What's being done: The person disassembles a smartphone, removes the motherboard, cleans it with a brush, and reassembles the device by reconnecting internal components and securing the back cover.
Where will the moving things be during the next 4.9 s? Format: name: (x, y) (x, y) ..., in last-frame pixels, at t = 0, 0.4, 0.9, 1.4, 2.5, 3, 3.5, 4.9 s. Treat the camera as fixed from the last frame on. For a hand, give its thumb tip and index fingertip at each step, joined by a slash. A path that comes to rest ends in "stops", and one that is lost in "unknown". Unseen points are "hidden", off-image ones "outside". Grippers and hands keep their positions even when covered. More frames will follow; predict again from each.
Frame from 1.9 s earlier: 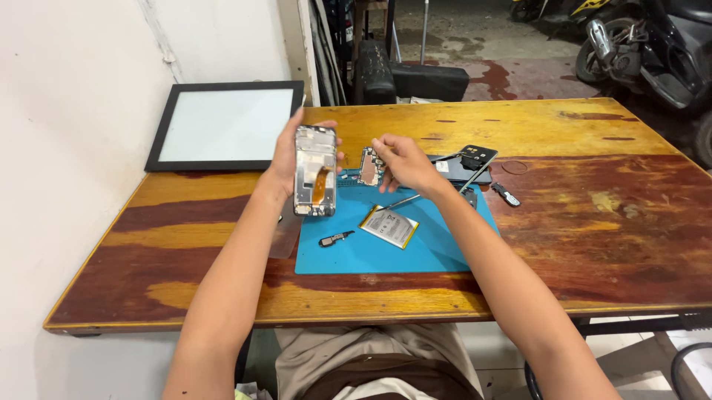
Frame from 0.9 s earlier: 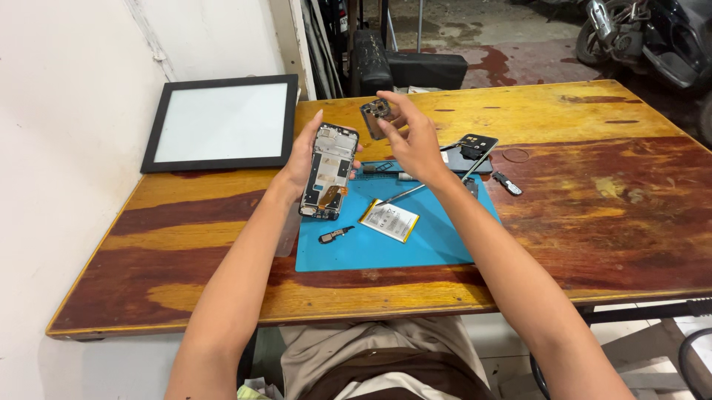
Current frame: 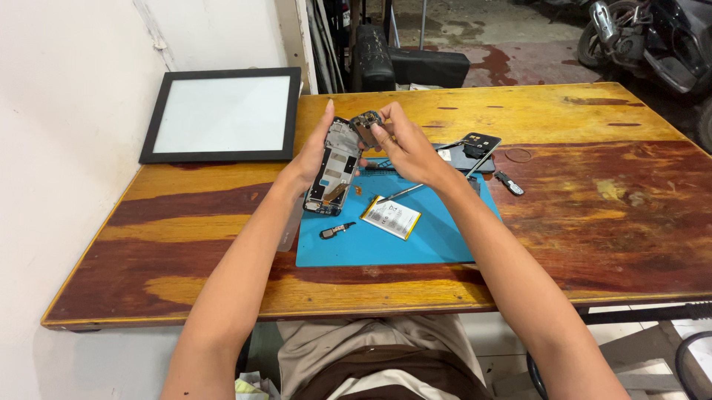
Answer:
phone motherboard with copper shield: (367, 129) (366, 131) (358, 146) (355, 143) (352, 139) (355, 135) (347, 135) (346, 132)
right hand: (374, 128)/(378, 126) (373, 128)/(378, 126) (362, 143)/(367, 136) (361, 142)/(365, 130) (360, 139)/(363, 132) (360, 156)/(358, 123) (359, 158)/(360, 134) (354, 153)/(355, 140)

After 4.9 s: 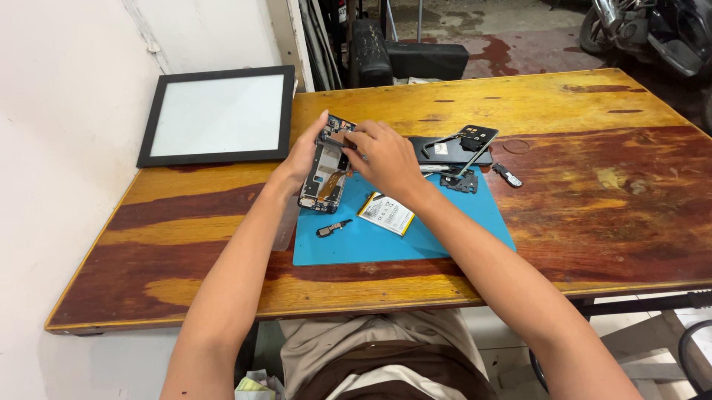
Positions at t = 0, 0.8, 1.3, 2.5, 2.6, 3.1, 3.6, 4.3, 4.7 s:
left hand: (325, 113)/(353, 138) (343, 138)/(350, 139) (343, 137)/(350, 139) (346, 145)/(352, 143) (347, 149)/(353, 144) (349, 162)/(357, 146) (350, 163)/(358, 147) (352, 156)/(356, 146) (353, 155)/(356, 146)
right hand: (348, 152)/(348, 139) (351, 151)/(348, 135) (349, 151)/(348, 134) (366, 147)/(367, 150) (366, 146)/(366, 147) (364, 144)/(368, 142) (361, 142)/(366, 141) stops

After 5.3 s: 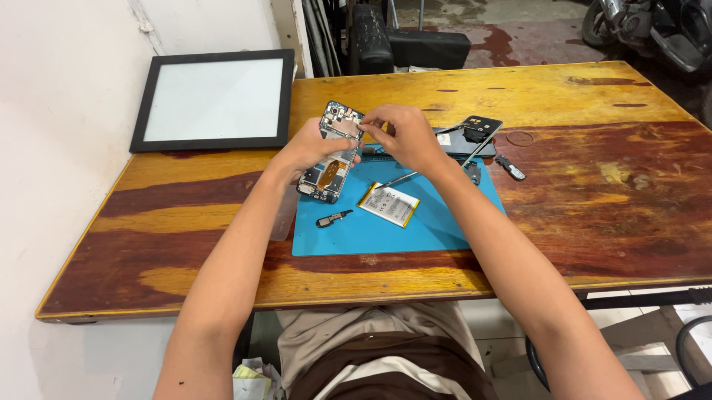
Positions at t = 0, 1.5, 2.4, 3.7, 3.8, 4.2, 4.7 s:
right hand: (365, 128)/(364, 123) (367, 130)/(366, 132) (368, 129)/(366, 132) (372, 131)/(371, 136) (374, 130)/(373, 134) stops

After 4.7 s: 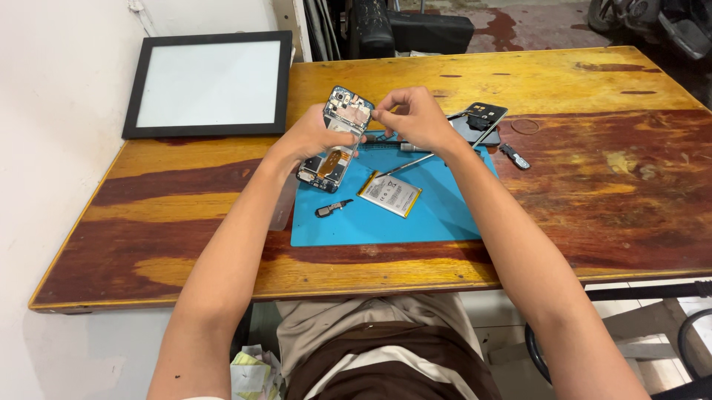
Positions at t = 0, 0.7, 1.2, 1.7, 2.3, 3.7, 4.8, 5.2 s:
phone motherboard with copper shield: (349, 108) (348, 109) (346, 109) (346, 109) (344, 109) (339, 104) stops
left hand: (354, 140)/(361, 123) (359, 141)/(360, 129) (360, 140)/(361, 128) (361, 134)/(359, 128) (360, 133)/(360, 129) (355, 117)/(350, 107) (352, 98)/(346, 98) (359, 101)/(341, 108)
right hand: (375, 115)/(376, 118) (373, 125)/(375, 123) (371, 124)/(375, 121) (371, 123)/(375, 120) (369, 124)/(366, 128) (366, 110)/(362, 115) stops

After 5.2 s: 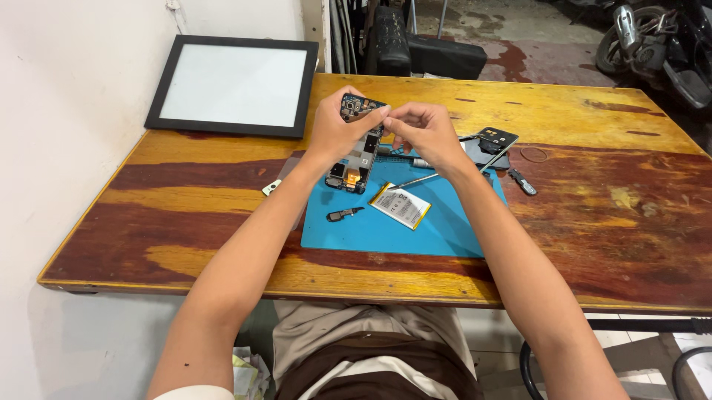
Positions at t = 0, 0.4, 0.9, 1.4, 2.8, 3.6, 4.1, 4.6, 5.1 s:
left hand: (386, 110)/(367, 116) (384, 109)/(367, 114) (380, 111)/(367, 108) (382, 111)/(366, 104) (379, 109)/(368, 97) (379, 119)/(367, 97) (381, 118)/(369, 97) (383, 119)/(372, 98) (386, 117)/(374, 97)
right hand: (388, 121)/(384, 124) (389, 118)/(384, 123) (390, 118)/(386, 123) (392, 117)/(386, 121) (393, 122)/(388, 116) (395, 124)/(388, 116) (395, 114)/(390, 113) stops

